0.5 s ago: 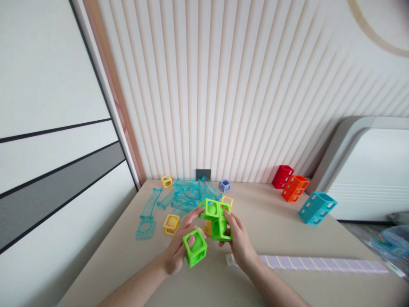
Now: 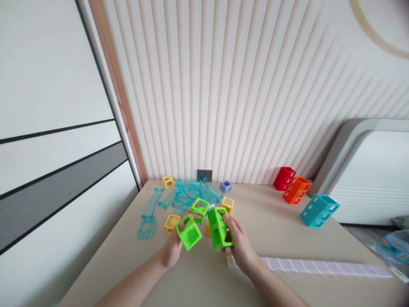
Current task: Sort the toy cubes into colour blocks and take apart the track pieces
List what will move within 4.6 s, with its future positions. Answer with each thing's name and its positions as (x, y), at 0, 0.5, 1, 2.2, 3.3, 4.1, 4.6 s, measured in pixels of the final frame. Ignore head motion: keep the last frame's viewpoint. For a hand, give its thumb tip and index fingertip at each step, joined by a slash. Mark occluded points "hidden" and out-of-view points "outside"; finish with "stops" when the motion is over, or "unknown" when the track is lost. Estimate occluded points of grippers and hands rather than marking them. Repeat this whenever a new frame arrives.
green cube: (189, 233) (140, 211) (133, 227) (125, 234) (173, 195) stops
green cube: (199, 210) (134, 189) (134, 211) (137, 210) stops
green cube: (217, 217) (223, 214) (207, 230) (213, 204) (199, 186) (200, 190) (200, 190)
green cube: (221, 237) (224, 233) (217, 253) (187, 253) stops
teal cube: (313, 217) (313, 217) (313, 217) (313, 217) (313, 217) (313, 217) (303, 215)
left hand: (181, 222)/(200, 217) (134, 205)/(138, 191) (127, 220)/(135, 212) (119, 227)/(133, 218) (171, 195)/(172, 185) (170, 194)/(174, 188) (168, 193)/(170, 184)
right hand: (224, 214)/(218, 214) (228, 213)/(222, 207) (214, 228)/(208, 214) (206, 198)/(207, 194) (201, 187)/(198, 181) (315, 212)/(317, 201) (303, 203)/(313, 207)

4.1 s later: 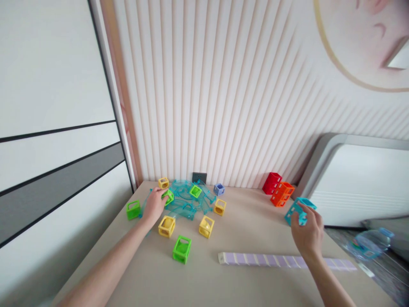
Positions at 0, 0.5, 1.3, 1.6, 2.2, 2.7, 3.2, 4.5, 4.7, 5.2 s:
teal cube: (292, 217) (287, 216) (191, 220) (185, 220) (135, 246) stops
teal cube: (299, 211) (294, 208) (204, 211) (218, 211) (221, 206) (189, 232) (178, 220) (162, 188) stops
teal cube: (307, 205) (302, 202) (216, 203) (228, 201) (215, 221) (202, 234) (207, 229) (227, 225) stops
left hand: (166, 195)/(169, 190) (164, 194)/(167, 185) (193, 221)/(198, 206) (182, 221)/(189, 206) (141, 243)/(138, 233) (149, 249)/(147, 221) (176, 226)/(177, 210) (140, 200)/(139, 194) (127, 218)/(128, 207) (139, 204)/(143, 199)
right hand: (295, 212)/(297, 203) (287, 205)/(295, 209) (211, 212)/(206, 209) (225, 209)/(219, 208) (217, 215)/(216, 206) (198, 243)/(201, 215) (202, 238)/(208, 210) (264, 200)/(269, 198) (279, 199)/(300, 201) (275, 194)/(279, 198)

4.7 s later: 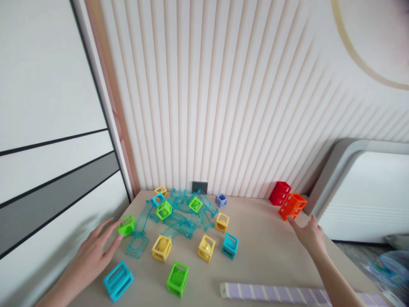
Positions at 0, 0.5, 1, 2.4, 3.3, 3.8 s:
orange cube: (287, 212) (284, 213) (220, 208) (118, 247) (115, 250) (115, 250)
orange cube: (292, 206) (291, 207) (229, 216) (229, 248) (170, 274) (152, 221)
orange cube: (297, 200) (297, 201) (239, 224) (226, 245) (182, 281) (233, 206)
left hand: (119, 236)/(121, 223) (133, 220)/(138, 213) (154, 225)/(157, 207) (121, 247)/(119, 234) (176, 274)/(183, 243) (155, 222)/(157, 215)
right hand: (288, 214)/(313, 215) (283, 207)/(288, 211) (233, 222)/(237, 208) (227, 245)/(232, 233) (183, 288)/(185, 258) (236, 206)/(236, 199)

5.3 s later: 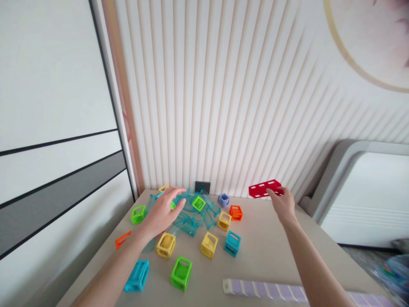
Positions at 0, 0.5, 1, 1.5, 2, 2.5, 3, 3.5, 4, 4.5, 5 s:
red cube: (255, 191) (195, 187) (196, 199) (196, 203) (188, 223) (186, 231) stops
red cube: (265, 188) (210, 184) (212, 199) (213, 203) (210, 201) (209, 207) (203, 204) (186, 183) (184, 186) (188, 187) (190, 186)
red cube: (275, 187) (226, 180) (227, 199) (223, 206) (220, 206) (218, 209) (214, 206) (220, 203) (213, 211) stops
left hand: (184, 199)/(187, 192) (196, 196)/(198, 177) (183, 200)/(203, 191) (192, 206)/(201, 196) (182, 227)/(191, 221) (187, 234)/(195, 218) (199, 212)/(200, 199) (186, 189)/(182, 181) (184, 191)/(180, 184) (190, 188)/(185, 185) (169, 249)/(174, 227)
right hand: (267, 187)/(272, 187) (219, 186)/(221, 184) (214, 207)/(217, 187) (210, 213)/(211, 199) (210, 207)/(210, 194) (209, 216)/(206, 202) (206, 214)/(205, 193) (218, 199)/(222, 198) (221, 197)/(220, 192) (218, 219)/(214, 218) (254, 292)/(246, 270)

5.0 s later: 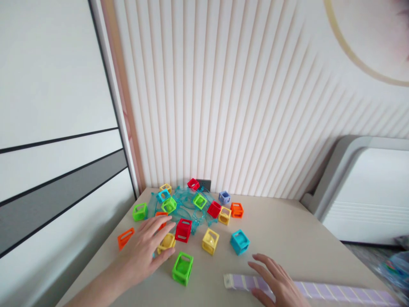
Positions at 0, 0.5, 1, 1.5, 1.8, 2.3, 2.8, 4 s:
green cube: (183, 268) (183, 269) (187, 257) (185, 250) stops
teal cube: hidden hidden hidden hidden (149, 241) (159, 246) stops
teal cube: (240, 241) (233, 234) (232, 224) stops
red cube: (183, 230) (183, 230) (190, 224) stops
yellow cube: (167, 244) (170, 245) (176, 238) stops
long lilac snake puzzle: (313, 291) (292, 269) (271, 255) (273, 249) (270, 220) (230, 198) (253, 202) (247, 204)
left hand: (169, 246)/(175, 225) (169, 280)/(180, 235) (174, 252)/(186, 227) (186, 244)/(193, 218) (197, 216)/(208, 202) (178, 190)/(184, 193) (182, 193)/(190, 195) (203, 206)/(203, 207)
right hand: (255, 289)/(247, 267) (235, 268)/(228, 252) (231, 265)/(226, 260) (229, 245)/(223, 239) (206, 219)/(208, 218) (220, 200)/(218, 191) (233, 198)/(229, 195) (232, 200)/(233, 197)

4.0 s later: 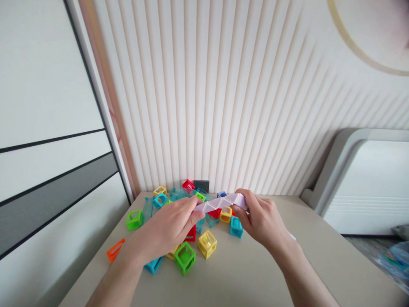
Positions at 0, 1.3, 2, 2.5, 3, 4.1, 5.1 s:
long lilac snake puzzle: (249, 207) (255, 245) (258, 247) (251, 230) (238, 202) (227, 235) (230, 202)
left hand: (201, 212)/(201, 212) (207, 217)/(205, 209) (213, 245)/(207, 216) (209, 207)/(206, 218) (181, 184)/(185, 195) (198, 196)/(195, 193) (196, 196)/(202, 185)
right hand: (233, 204)/(233, 200) (227, 193)/(228, 207) (225, 199)/(226, 217) (226, 195)/(224, 195) (228, 200)/(230, 206) (214, 226)/(224, 245) (221, 202)/(220, 198)

